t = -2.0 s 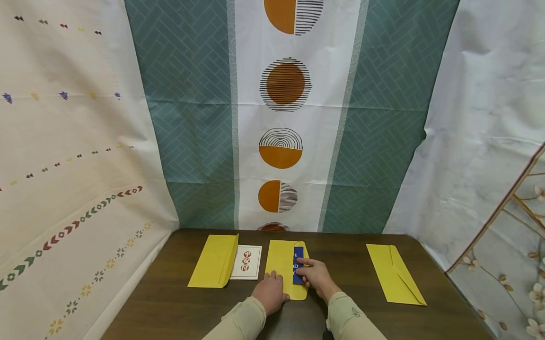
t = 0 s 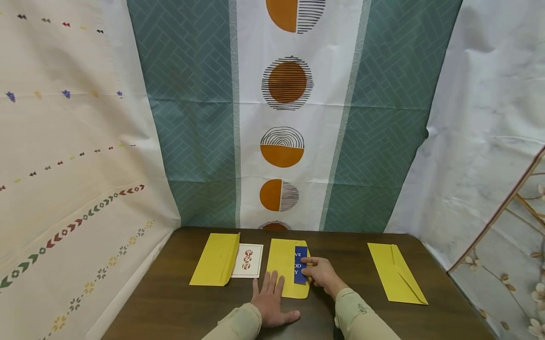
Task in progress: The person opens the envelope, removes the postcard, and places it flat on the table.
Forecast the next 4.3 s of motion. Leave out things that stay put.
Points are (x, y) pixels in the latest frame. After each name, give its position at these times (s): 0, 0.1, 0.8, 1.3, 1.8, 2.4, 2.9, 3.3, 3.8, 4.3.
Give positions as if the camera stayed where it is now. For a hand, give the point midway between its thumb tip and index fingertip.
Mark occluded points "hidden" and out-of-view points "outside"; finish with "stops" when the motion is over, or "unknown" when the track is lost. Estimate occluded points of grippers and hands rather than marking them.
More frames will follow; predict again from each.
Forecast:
blue postcard with white lettering: (299, 264) (299, 264) (302, 264) (303, 264) (304, 264) (305, 264) (305, 263) (306, 263) (309, 261) (313, 260)
right hand: (300, 267) (300, 267) (307, 266) (308, 266) (309, 266) (310, 265) (311, 265) (312, 266) (317, 264) (321, 264)

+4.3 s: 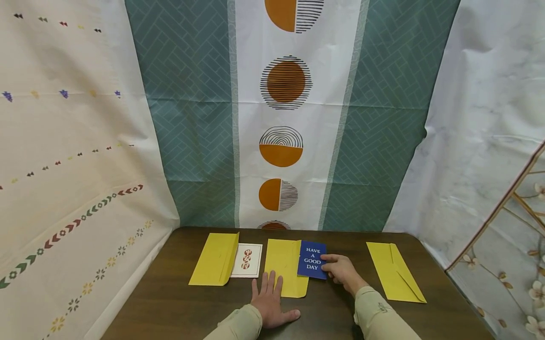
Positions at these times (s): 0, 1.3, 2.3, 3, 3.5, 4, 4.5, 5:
right hand: (320, 263) (326, 264) (329, 264) (330, 264) (323, 264) (325, 260) (326, 260) (341, 263)

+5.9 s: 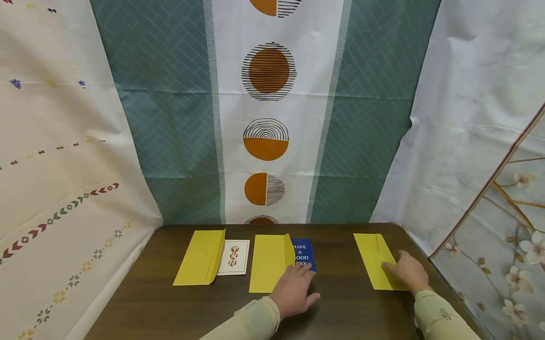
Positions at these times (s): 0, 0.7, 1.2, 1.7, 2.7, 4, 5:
yellow envelope: (379, 262) (371, 261) (359, 261) (337, 262) stops
left hand: (316, 286) (351, 298) (357, 301) (354, 305) stops
right hand: (390, 259) (382, 261) (371, 262) (348, 261) (353, 260) (351, 256) (361, 264)

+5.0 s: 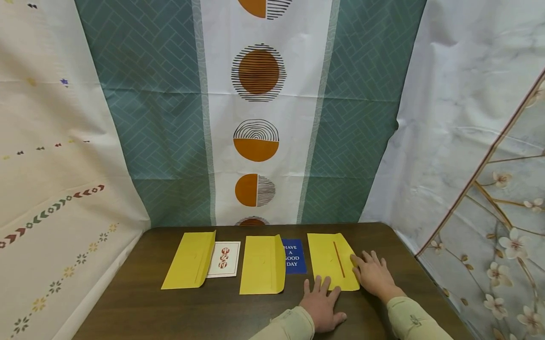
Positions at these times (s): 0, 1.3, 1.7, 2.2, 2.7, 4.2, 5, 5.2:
right hand: (351, 263) (351, 265) (351, 265) (351, 265) (343, 251) (346, 257) (342, 260) (343, 262)

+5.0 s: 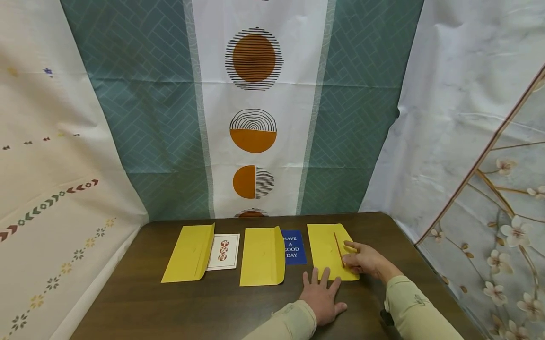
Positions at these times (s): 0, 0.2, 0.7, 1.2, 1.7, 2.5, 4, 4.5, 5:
orange calendar postcard: (339, 249) (339, 249) (337, 248) (338, 246) (338, 247) (339, 246) (348, 248) (349, 248) (356, 243)
right hand: (342, 251) (342, 253) (342, 251) (342, 250) (341, 252) (342, 254) (359, 255) (360, 256) (371, 251)

